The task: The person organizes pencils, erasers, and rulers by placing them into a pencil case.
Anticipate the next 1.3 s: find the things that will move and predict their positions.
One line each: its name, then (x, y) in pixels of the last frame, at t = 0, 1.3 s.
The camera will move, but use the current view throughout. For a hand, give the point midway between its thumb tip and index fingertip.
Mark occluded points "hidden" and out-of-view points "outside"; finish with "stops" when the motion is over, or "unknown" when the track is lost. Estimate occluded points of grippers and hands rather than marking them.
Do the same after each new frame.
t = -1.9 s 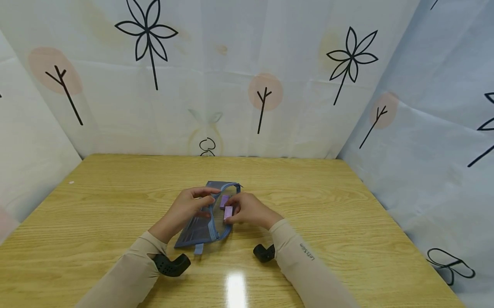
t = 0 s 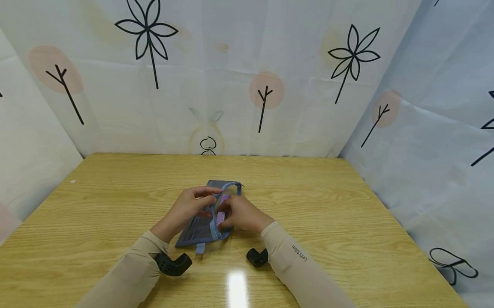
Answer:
right hand: (214, 222) (234, 196)

